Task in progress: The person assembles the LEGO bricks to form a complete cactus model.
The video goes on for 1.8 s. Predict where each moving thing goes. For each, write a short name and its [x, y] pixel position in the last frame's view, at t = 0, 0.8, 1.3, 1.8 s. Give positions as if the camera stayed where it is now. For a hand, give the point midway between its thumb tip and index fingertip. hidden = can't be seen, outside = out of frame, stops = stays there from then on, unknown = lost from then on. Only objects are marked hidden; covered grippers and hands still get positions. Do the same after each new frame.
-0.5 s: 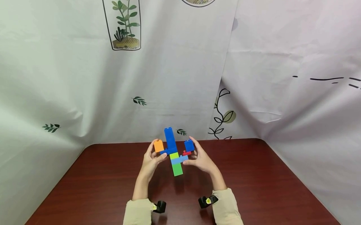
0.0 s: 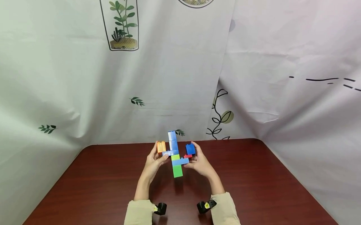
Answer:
multicolored LEGO cactus model: [175, 156] [178, 162] [179, 165] [179, 166]
left hand: [159, 149] [162, 158] [163, 161] [164, 161]
right hand: [185, 155] [186, 162] [187, 165] [187, 168]

